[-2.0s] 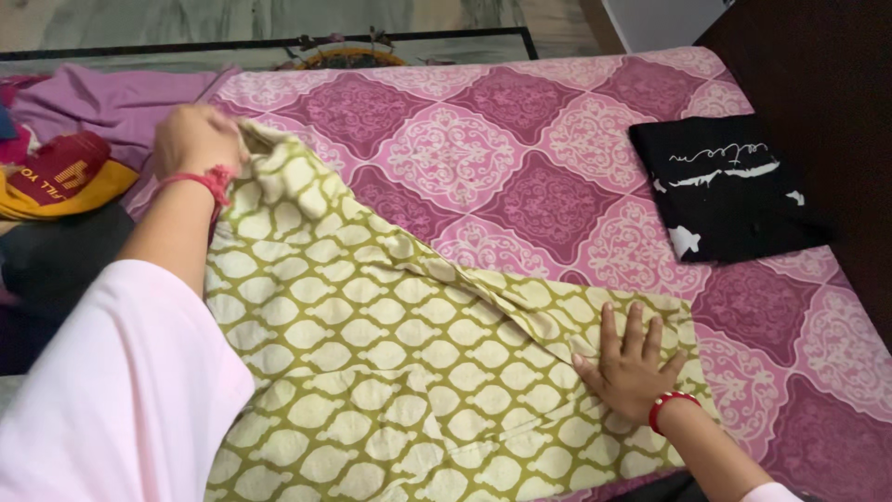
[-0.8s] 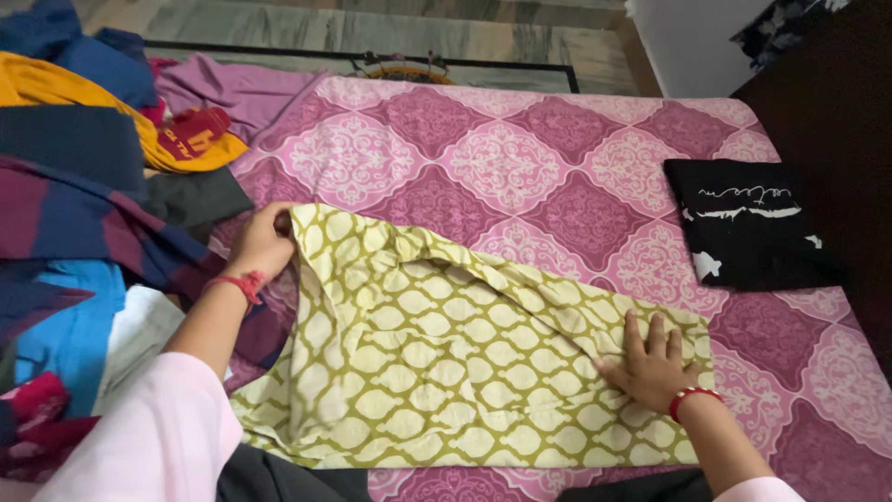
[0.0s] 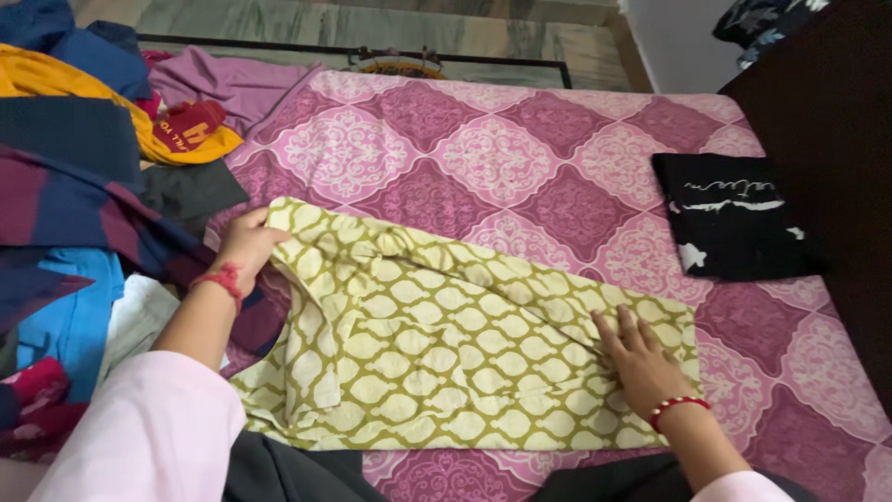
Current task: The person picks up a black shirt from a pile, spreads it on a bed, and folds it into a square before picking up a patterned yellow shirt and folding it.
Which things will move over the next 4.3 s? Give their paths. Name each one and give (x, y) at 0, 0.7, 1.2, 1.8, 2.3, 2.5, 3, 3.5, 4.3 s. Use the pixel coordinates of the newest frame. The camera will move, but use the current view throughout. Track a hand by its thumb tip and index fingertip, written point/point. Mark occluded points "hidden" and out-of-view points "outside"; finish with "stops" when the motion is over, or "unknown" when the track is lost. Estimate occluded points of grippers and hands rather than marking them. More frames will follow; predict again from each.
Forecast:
yellow-green patterned shirt: (453, 346) (432, 347) (464, 352) (470, 346) (471, 347) (470, 351) (484, 364) (481, 357) (470, 351)
left hand: (292, 232)/(296, 212) (282, 254)/(246, 211) (346, 352)/(295, 330) (308, 366)/(290, 347) (298, 366)/(293, 355) (232, 340)/(234, 327) (266, 321)/(251, 315) (452, 297)/(436, 301) (372, 266)/(344, 213)
right hand: (632, 368)/(596, 313) (605, 373)/(614, 315) (596, 389)/(598, 331) (573, 385)/(574, 325) (564, 388)/(553, 325) (559, 384)/(556, 329) (554, 380)/(554, 328) (559, 375)/(554, 323) (570, 368)/(575, 307)

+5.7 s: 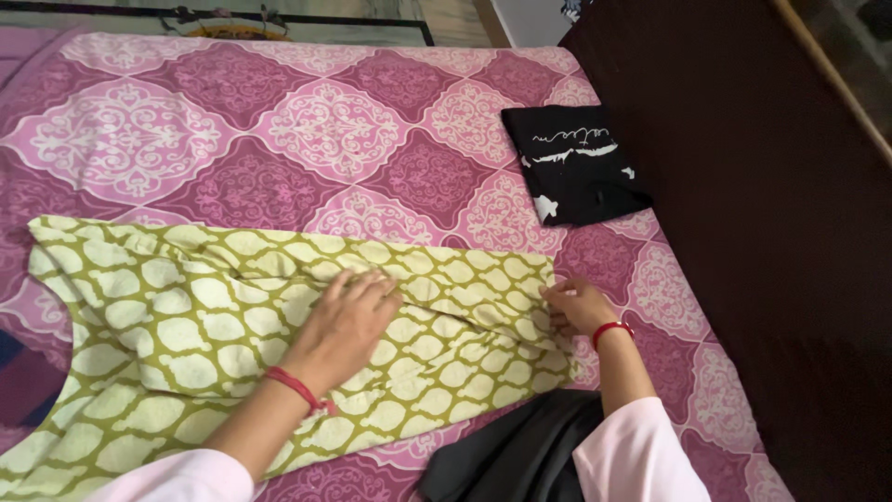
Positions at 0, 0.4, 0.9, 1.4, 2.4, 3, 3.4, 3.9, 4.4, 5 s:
yellow-green patterned shirt: (293, 335) (302, 342) (298, 348) (329, 338) (311, 351) (297, 342) (311, 333) (318, 338) (362, 336) (272, 368)
left hand: (373, 316)/(394, 296) (524, 363)/(525, 317) (497, 398)/(504, 345) (283, 453)/(274, 380) (315, 414)/(298, 359) (321, 408)/(305, 359) (306, 411)/(293, 351) (279, 401)/(242, 327) (320, 399)/(293, 330) (256, 313)/(260, 321)
right hand: (540, 289)/(549, 294) (532, 283)/(545, 291) (536, 292)/(565, 276) (535, 323)/(545, 318) (494, 302)/(508, 265) (389, 313)/(402, 257) (448, 300)/(479, 268) (455, 325)/(458, 310) (510, 303)/(517, 282) (271, 385)/(277, 328)

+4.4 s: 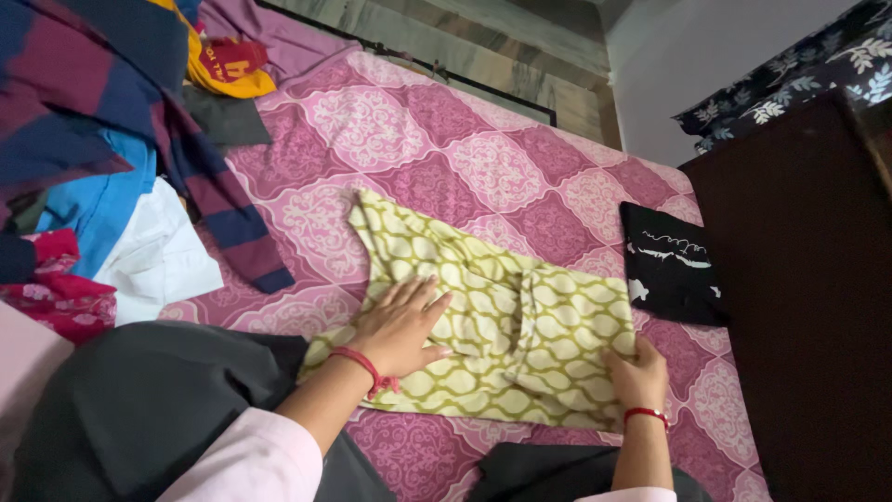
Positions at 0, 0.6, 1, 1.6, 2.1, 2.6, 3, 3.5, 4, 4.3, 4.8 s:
yellow-green patterned shirt: (481, 323) (433, 310) (431, 299) (427, 307) (456, 310) (450, 270) (431, 307) (427, 308) (437, 309) (443, 310) (491, 322)
left hand: (447, 351)/(446, 292) (432, 268)/(423, 276) (407, 289)/(404, 264) (425, 297)/(408, 284) (458, 301)/(440, 257) (456, 340)/(483, 321) (444, 394)/(447, 353) (374, 325)/(336, 302) (398, 318)/(398, 303) (419, 314)/(422, 295) (471, 354)/(473, 309)
right hand: (603, 354)/(613, 341) (446, 316)/(456, 281) (427, 311)/(449, 267) (423, 339)/(440, 289) (526, 372)/(538, 332) (574, 359)/(547, 335) (528, 368)/(528, 354) (523, 368)/(520, 357) (542, 359)/(519, 355) (546, 367)/(506, 357) (555, 338)/(534, 312)

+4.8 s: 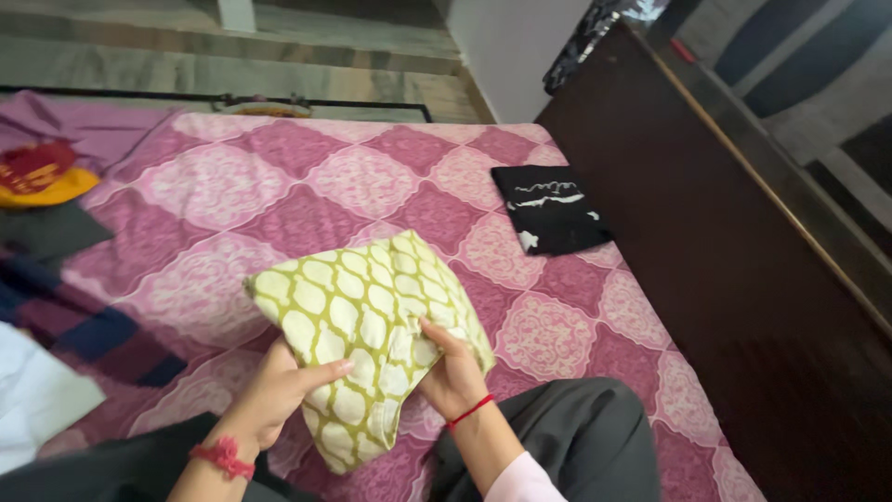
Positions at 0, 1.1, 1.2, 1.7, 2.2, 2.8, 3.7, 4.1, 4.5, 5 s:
yellow-green patterned shirt: (369, 328) (568, 176) (558, 186) (552, 195) (560, 190) (549, 195) stops
left hand: (348, 365)/(345, 324) (490, 277)/(480, 244) (492, 274)/(480, 243) (492, 268)/(481, 238) (492, 267)/(481, 239) (491, 270)/(481, 241) (418, 368)/(418, 323) (252, 357)/(226, 315) outside outside
right hand: (423, 318)/(405, 302) (593, 187)/(586, 177) (574, 199)/(566, 198) (569, 206)/(566, 198) (576, 206)/(555, 214) (541, 240)/(588, 213) (474, 317)/(481, 278) (357, 336)/(357, 294) (195, 379)/(184, 326) (95, 422)/(78, 361)

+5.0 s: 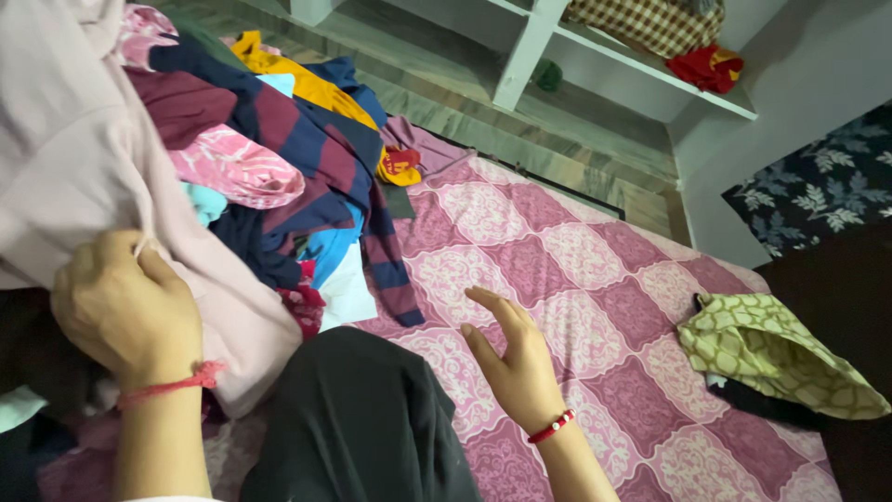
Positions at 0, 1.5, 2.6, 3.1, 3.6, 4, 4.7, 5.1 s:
pale pink shirt: (118, 195) (664, 372) (670, 365) (665, 406) (686, 357) (610, 318) (536, 313) (549, 302)
left hand: (156, 254)/(141, 247) (338, 260)/(349, 242) (420, 291)/(452, 258) (419, 280)/(444, 259) (378, 179)/(374, 151) (449, 168)/(439, 158) (425, 355)/(400, 332) (416, 259)/(421, 262)
right hand: (464, 330)/(471, 291) outside outside outside outside outside (673, 452)/(712, 421) (739, 448)/(741, 446)

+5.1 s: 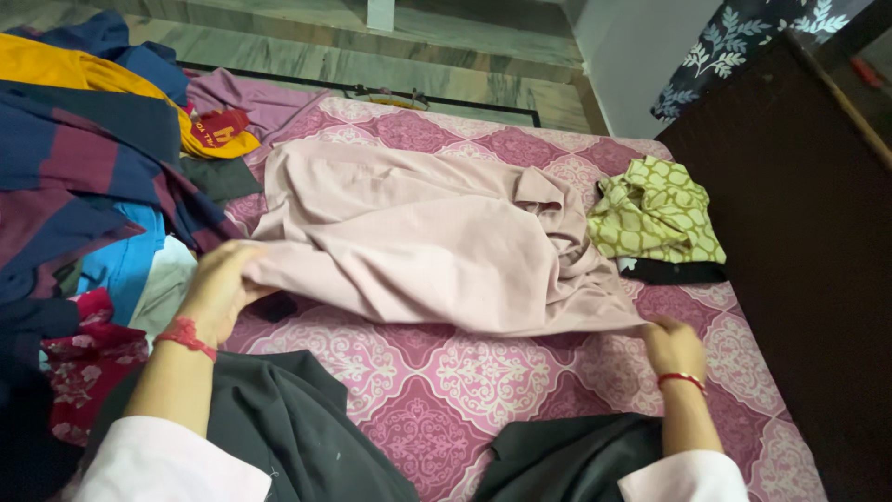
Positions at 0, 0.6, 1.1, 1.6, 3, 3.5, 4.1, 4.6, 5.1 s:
pale pink shirt: (432, 244) (442, 265) (424, 252) (429, 248) (428, 241) (419, 132) (371, 258) (401, 270) (410, 257)
left hand: (250, 252)/(262, 252) (255, 268)/(247, 280) (250, 266)/(224, 266) (247, 263)/(255, 254) (251, 284)/(255, 262) (118, 71)/(112, 51) (117, 307)/(131, 290) (208, 307)/(175, 319) (525, 276)/(521, 270)
right hand: (645, 326)/(649, 321) (660, 368)/(657, 351) (584, 337)/(581, 325) (583, 323)/(592, 318) (592, 345)/(593, 317) (771, 231)/(747, 194) (617, 386)/(581, 356) (567, 402)/(562, 390) (577, 335)/(596, 317)

